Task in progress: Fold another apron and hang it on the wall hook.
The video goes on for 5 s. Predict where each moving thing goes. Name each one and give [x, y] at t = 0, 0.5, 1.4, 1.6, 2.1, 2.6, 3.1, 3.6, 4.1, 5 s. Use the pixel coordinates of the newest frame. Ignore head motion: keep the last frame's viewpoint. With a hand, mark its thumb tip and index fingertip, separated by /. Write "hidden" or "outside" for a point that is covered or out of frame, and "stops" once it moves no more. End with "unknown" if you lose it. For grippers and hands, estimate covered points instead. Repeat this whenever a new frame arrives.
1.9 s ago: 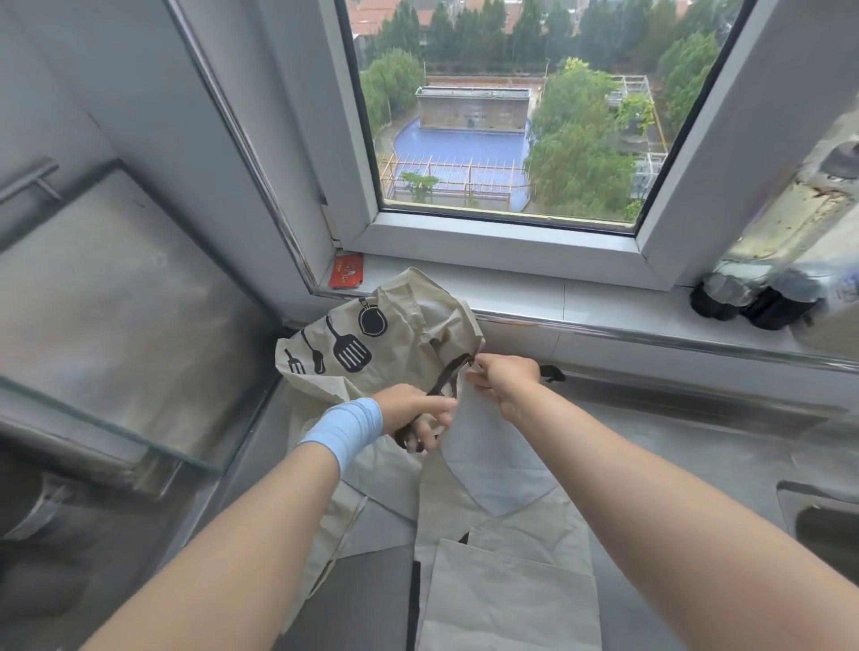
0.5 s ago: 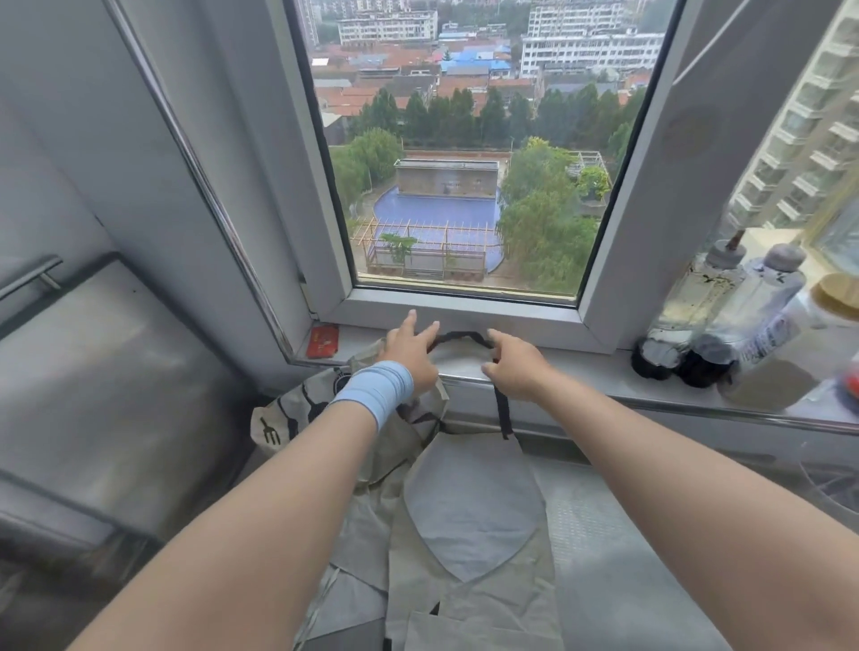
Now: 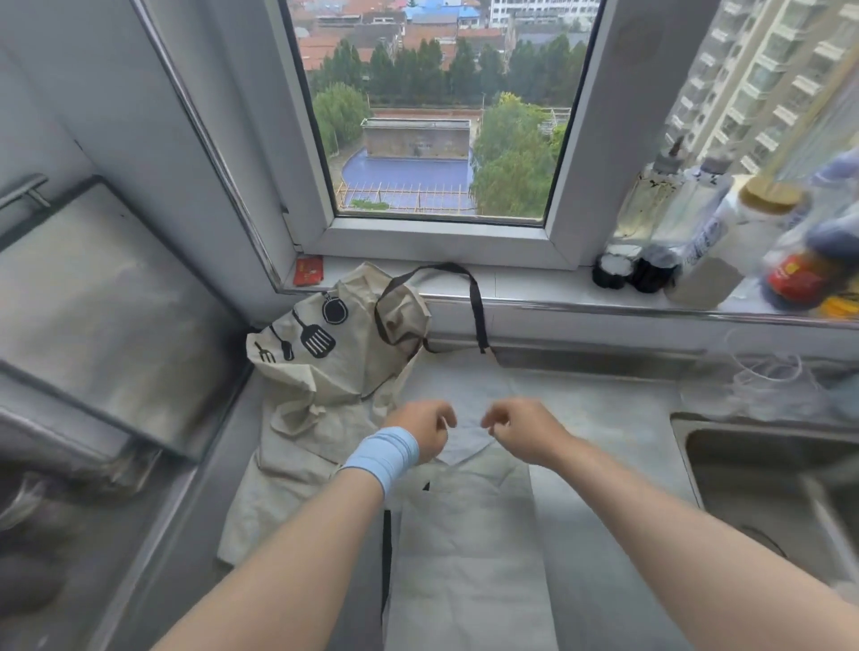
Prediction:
beige apron with black neck strap: [463, 503] [461, 525] [468, 650] outside [476, 551] [474, 513] [465, 511] [462, 514] [466, 558] [479, 496]
left hand: [442, 427]/[454, 427] [398, 568]/[400, 536] outside [416, 642]/[413, 621] [418, 489]/[402, 474] [450, 480]/[447, 438] [464, 509]/[454, 459] [444, 548]/[445, 512] [415, 571]/[410, 578] [465, 472]/[473, 440]
right hand: [500, 427]/[481, 430] [537, 553]/[538, 507] outside [549, 649]/[550, 642] [526, 482]/[528, 467] [502, 443]/[507, 437] [469, 490]/[472, 446] [490, 599]/[478, 546] [509, 581]/[536, 573] [523, 494]/[517, 483]

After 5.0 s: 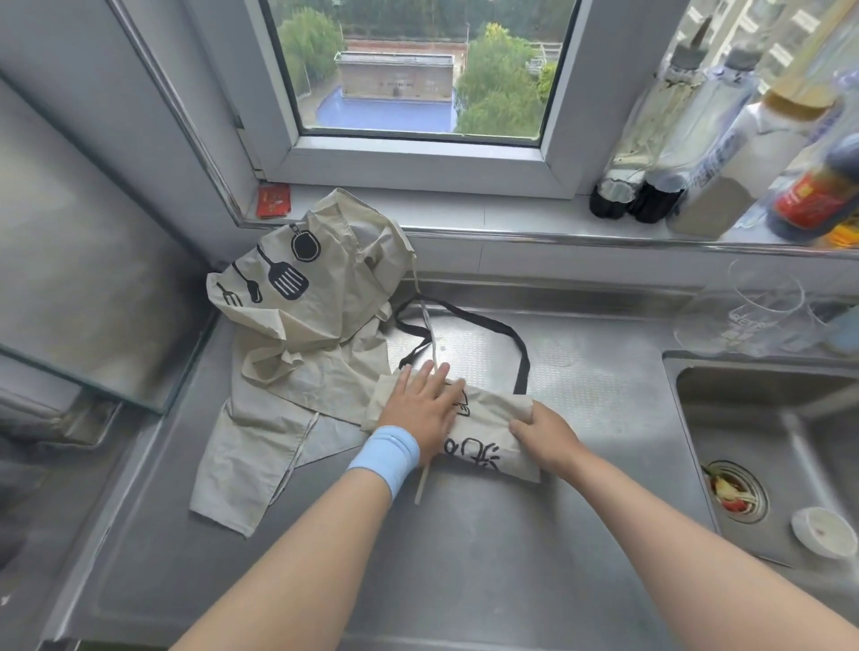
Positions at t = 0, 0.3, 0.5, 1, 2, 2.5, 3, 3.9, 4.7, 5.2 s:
beige apron with black neck strap: [467, 430] [481, 424] [469, 424] [473, 438] [463, 438] [464, 417] [476, 415] [457, 419] [461, 399] [460, 403]
left hand: [452, 407]/[460, 375] [456, 398]/[459, 381] [459, 406]/[462, 386] [453, 436]/[464, 406] [438, 485]/[436, 440] [427, 410]/[418, 400] [453, 428]/[468, 414] [429, 421]/[437, 411] [432, 393]/[449, 376] [447, 427]/[448, 386]
right hand: [512, 427]/[506, 417] [532, 427]/[542, 392] [483, 418]/[477, 376] [477, 434]/[487, 388] [506, 472]/[494, 445] [498, 398]/[518, 395] [494, 393]/[492, 383] [482, 441]/[485, 424] [485, 388]/[496, 385] [474, 408]/[469, 366]

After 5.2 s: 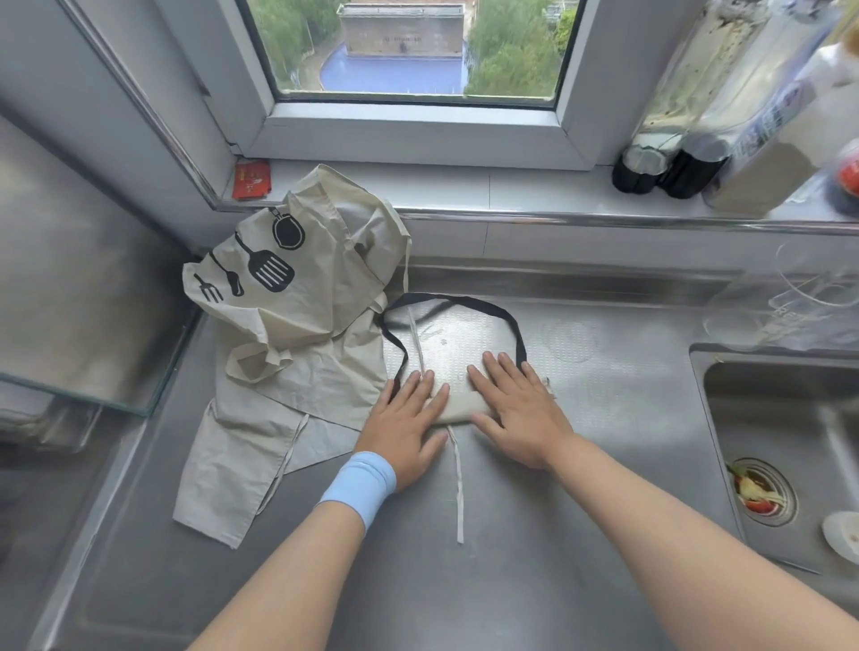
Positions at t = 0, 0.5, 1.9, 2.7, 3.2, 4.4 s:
beige apron with black neck strap: [459, 407] [459, 403] outside outside hidden outside
left hand: [444, 433]/[446, 387] [445, 424]/[443, 389] outside unknown
right hand: [474, 413]/[470, 365] [499, 399]/[493, 404] [344, 566]/[265, 445] unknown

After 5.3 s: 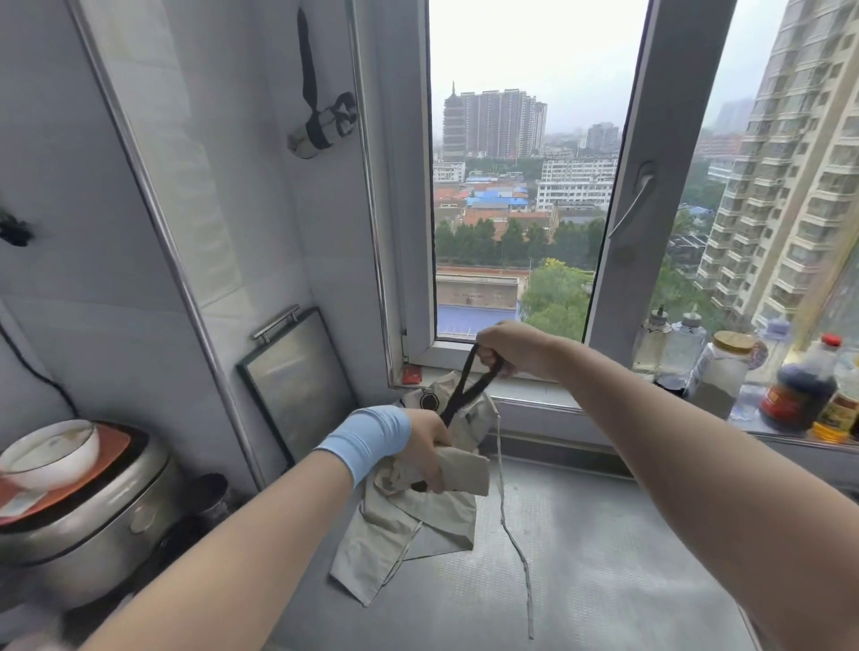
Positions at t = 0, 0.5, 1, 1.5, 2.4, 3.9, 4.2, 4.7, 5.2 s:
beige apron with black neck strap: [446, 470] [410, 377] [462, 428] [470, 495] [481, 599] [489, 616] [489, 618] [492, 583] [474, 514]
left hand: [444, 490]/[447, 469] [427, 402]/[423, 386] [456, 451]/[465, 438] [470, 517]/[460, 496] [471, 596]/[477, 593] [483, 586]/[482, 587] [492, 604]/[474, 592] [486, 560]/[483, 539] [472, 481]/[464, 478]
right hand: [485, 349]/[486, 354] [471, 399]/[471, 395] [470, 403]/[468, 400] [460, 492]/[476, 499] [495, 604]/[483, 594] [497, 603]/[489, 596] [497, 588]/[495, 591] [486, 532]/[480, 536] [464, 459]/[465, 470]

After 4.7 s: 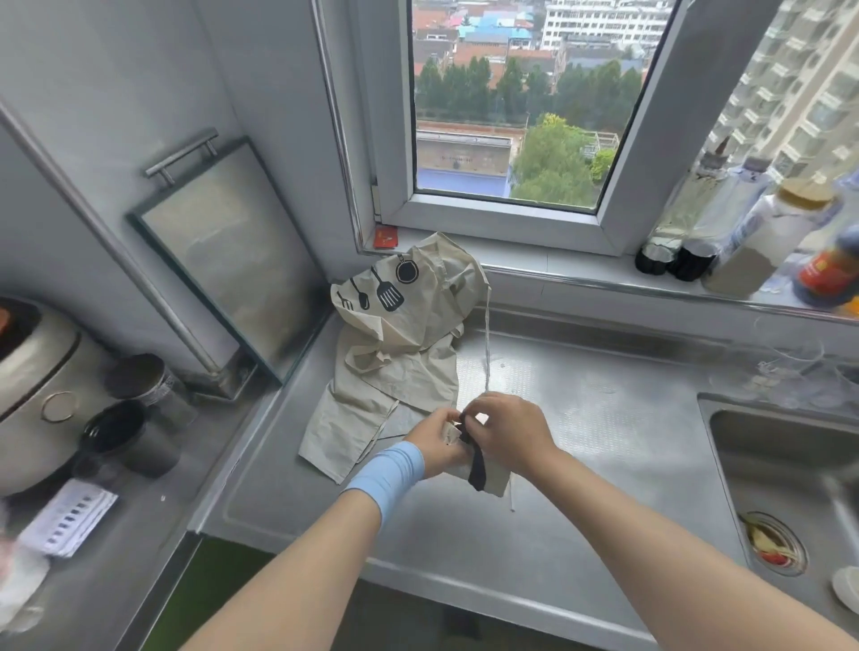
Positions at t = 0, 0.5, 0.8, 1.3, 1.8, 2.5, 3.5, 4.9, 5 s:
beige apron with black neck strap: [474, 467] [458, 402] [442, 334] [383, 117] outside outside outside outside outside
left hand: [468, 445]/[465, 422] [456, 367]/[446, 362] [427, 291]/[425, 299] [342, 10]/[348, 45] outside outside outside outside outside
right hand: [470, 416]/[463, 420] [447, 339]/[447, 353] [414, 266]/[422, 285] outside/[358, 23] outside outside outside outside outside

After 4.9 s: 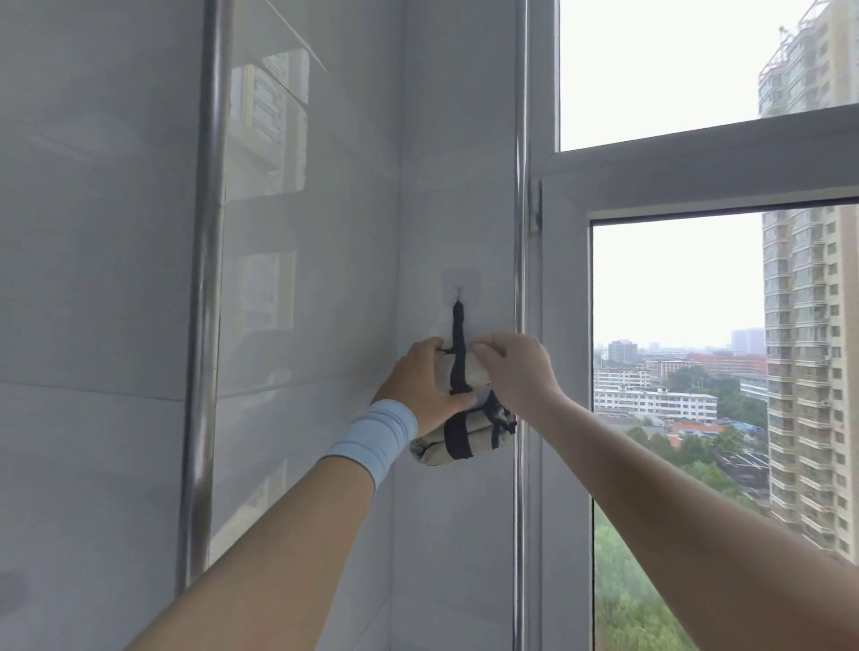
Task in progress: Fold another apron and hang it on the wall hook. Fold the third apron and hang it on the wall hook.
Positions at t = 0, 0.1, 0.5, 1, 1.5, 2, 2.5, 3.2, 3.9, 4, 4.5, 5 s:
left hand: [468, 391]/[445, 343] [455, 369]/[451, 354] [437, 374]/[442, 368] [441, 379]/[442, 351] outside outside outside outside outside outside outside unknown
right hand: [481, 342]/[467, 350] [488, 339]/[471, 344] [485, 364]/[471, 365] [502, 353]/[490, 340] outside outside outside outside outside outside outside unknown

